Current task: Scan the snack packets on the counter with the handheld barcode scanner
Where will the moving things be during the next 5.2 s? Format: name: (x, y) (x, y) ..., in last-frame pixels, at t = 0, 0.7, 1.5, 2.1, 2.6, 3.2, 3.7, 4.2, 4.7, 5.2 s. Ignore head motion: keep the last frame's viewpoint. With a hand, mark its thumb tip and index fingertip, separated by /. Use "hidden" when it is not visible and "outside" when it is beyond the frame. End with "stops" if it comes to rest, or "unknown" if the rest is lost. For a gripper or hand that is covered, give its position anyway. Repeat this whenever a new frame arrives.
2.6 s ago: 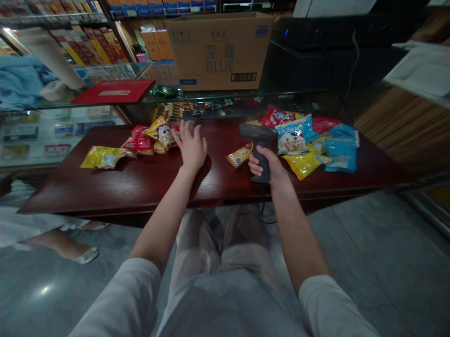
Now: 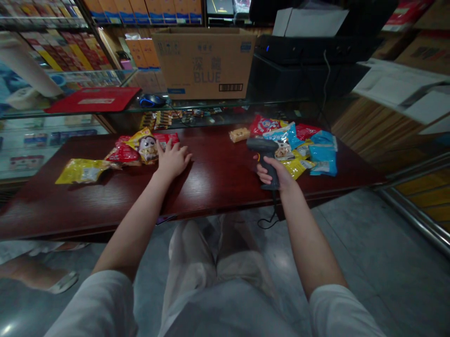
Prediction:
black handheld barcode scanner: (266, 159) (270, 156) (267, 158) (267, 159) (267, 158) (270, 157) (307, 150) (304, 151) (260, 147) (252, 151)
small clear-wrapped biscuit pack: (239, 135) (241, 133) (231, 140) (236, 145) (187, 132) (174, 140) (180, 151) stops
blue snack packet: (283, 141) (283, 141) (283, 141) (283, 141) (283, 141) (283, 141) (283, 141) (272, 144) (219, 133) (212, 132)
left hand: (189, 155)/(192, 149) (239, 141)/(234, 126) (227, 142)/(230, 139) (233, 149)/(235, 144) (189, 137)/(187, 131) (197, 148)/(189, 138) (225, 146)/(220, 140) (272, 151)/(265, 142) (211, 126)/(228, 131) (208, 130)/(216, 129)
right hand: (262, 158)/(255, 159) (266, 155)/(258, 155) (263, 158)/(256, 158) (262, 160)/(257, 161) (263, 157)/(256, 157) (266, 157)/(258, 156) (305, 149)/(294, 149) (303, 151)/(293, 154) (258, 146)/(249, 147) (248, 150)/(241, 154)

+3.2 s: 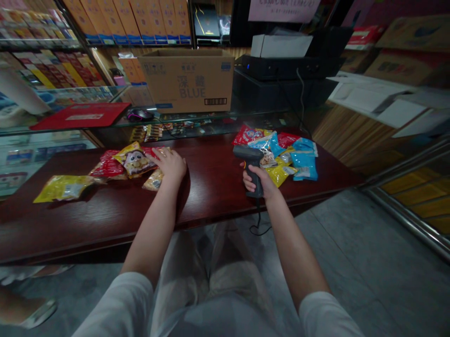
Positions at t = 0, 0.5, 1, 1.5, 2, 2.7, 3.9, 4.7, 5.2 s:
black handheld barcode scanner: (252, 166) (286, 158) (283, 158) (242, 156) (235, 160) (233, 164) (238, 160) (275, 155) (271, 155)
small clear-wrapped biscuit pack: (162, 152) (168, 164) stops
blue snack packet: (265, 148) (265, 148) (258, 152) (204, 144) (197, 143) (204, 148) (167, 146) (159, 153) (159, 153)
red snack packet: (248, 136) (248, 136) (248, 136) (248, 136) (248, 136) (248, 136) (248, 136) (251, 134) (236, 138)
left hand: (185, 159)/(177, 150) (211, 156)/(207, 150) (257, 158)/(251, 151) (196, 137)/(214, 141) (194, 141)/(202, 140) (205, 140)/(211, 145) (186, 154)/(165, 141) (254, 141)/(244, 128) (232, 144)/(225, 131)
right hand: (247, 166)/(242, 165) (283, 157)/(275, 156) (281, 158)/(274, 161) (239, 156)/(233, 156) (231, 160)/(226, 163) (228, 166)/(226, 168) (232, 161)/(228, 162) (273, 153)/(266, 154) (269, 154)/(262, 155)

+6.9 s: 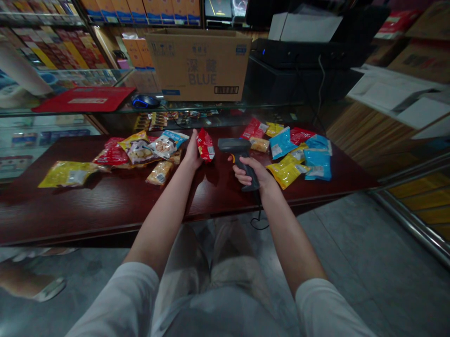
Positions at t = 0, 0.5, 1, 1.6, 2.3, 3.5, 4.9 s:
black handheld barcode scanner: (240, 158) (243, 155) (244, 155) (273, 152) (288, 151) (251, 157) (258, 157)
red snack packet: (205, 145) (210, 141) (186, 150) (172, 151) (180, 156) stops
small clear-wrapped biscuit pack: (259, 144) (259, 144) (259, 144) (259, 144) (259, 144) (227, 138) (183, 136)
left hand: (195, 128)/(206, 133) (208, 137)/(206, 126) (220, 150)/(219, 140) (197, 158)/(203, 153) (251, 150)/(253, 134) (222, 149)/(220, 135) (208, 148)/(199, 140)
right hand: (237, 158)/(230, 160) (239, 154)/(232, 157) (240, 153)/(233, 157) (269, 150)/(263, 152) (287, 149)/(279, 152) (246, 157)/(241, 160) (253, 156)/(246, 156)

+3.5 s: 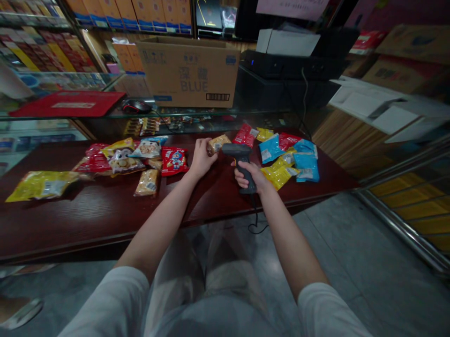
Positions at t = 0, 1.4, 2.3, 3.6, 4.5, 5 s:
black handheld barcode scanner: (242, 162) (249, 162) (265, 155) (251, 164) stops
small clear-wrapped biscuit pack: (219, 143) (176, 142) (172, 142) stops
red snack packet: (245, 135) (245, 135) (246, 134) (213, 151) stops
left hand: (215, 154)/(212, 140) (200, 154)/(191, 145) (243, 141)/(233, 132) (209, 162)/(211, 153) (210, 164)/(212, 150) (210, 150)/(209, 148)
right hand: (237, 162)/(233, 165) (244, 161)/(238, 161) (263, 151)/(255, 153) (246, 165)/(240, 165) (244, 166)/(241, 167) (246, 163)/(239, 162)

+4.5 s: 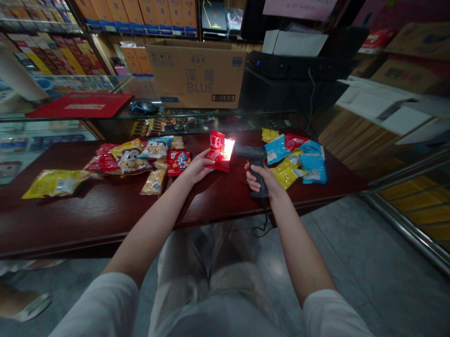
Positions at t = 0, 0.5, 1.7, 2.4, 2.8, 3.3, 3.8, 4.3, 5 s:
black handheld barcode scanner: (255, 165) (258, 164) (277, 163) (283, 158) (334, 142) (302, 146) (309, 154) (278, 174) (274, 175)
red snack packet: (221, 151) (219, 150) (174, 143) (199, 148) stops
yellow snack packet: (286, 171) (286, 171) (286, 171) (286, 171) (258, 165) (256, 163) (247, 160) (243, 148) (241, 151)
left hand: (216, 164)/(218, 151) (216, 151)/(215, 148) (198, 157)/(197, 145) (250, 170)/(251, 159) (253, 172)/(252, 158) (255, 171)/(251, 157) (246, 169)/(240, 156) (243, 163)/(238, 134) (243, 152)/(234, 137)
right hand: (251, 167)/(247, 168) (253, 164)/(246, 163) (273, 163)/(265, 161) (277, 156)/(272, 159) (332, 135)/(319, 142) (299, 140)/(294, 143) (306, 151)/(298, 153) (273, 175)/(265, 175) (269, 174)/(262, 175)

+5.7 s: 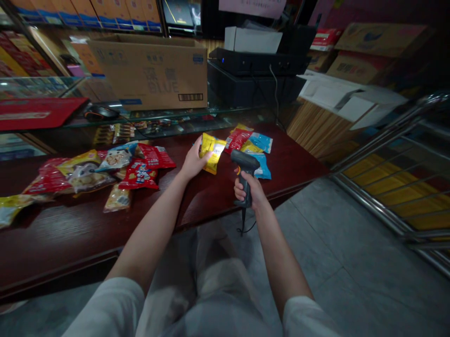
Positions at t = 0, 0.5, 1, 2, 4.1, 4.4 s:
yellow snack packet: (212, 153) (156, 159) (161, 166) stops
blue snack packet: (235, 141) (235, 141) (235, 141) (196, 142) (193, 144) (157, 136)
left hand: (212, 152)/(207, 136) (159, 152)/(151, 143) (207, 153)/(203, 137) (196, 145)/(204, 144) (203, 144)/(198, 142) (171, 137)/(162, 136)
right hand: (240, 171)/(235, 171) (240, 171)/(235, 171) (241, 172)/(236, 172) (241, 173)/(235, 173) (230, 174)/(230, 173) (240, 169)/(236, 170)

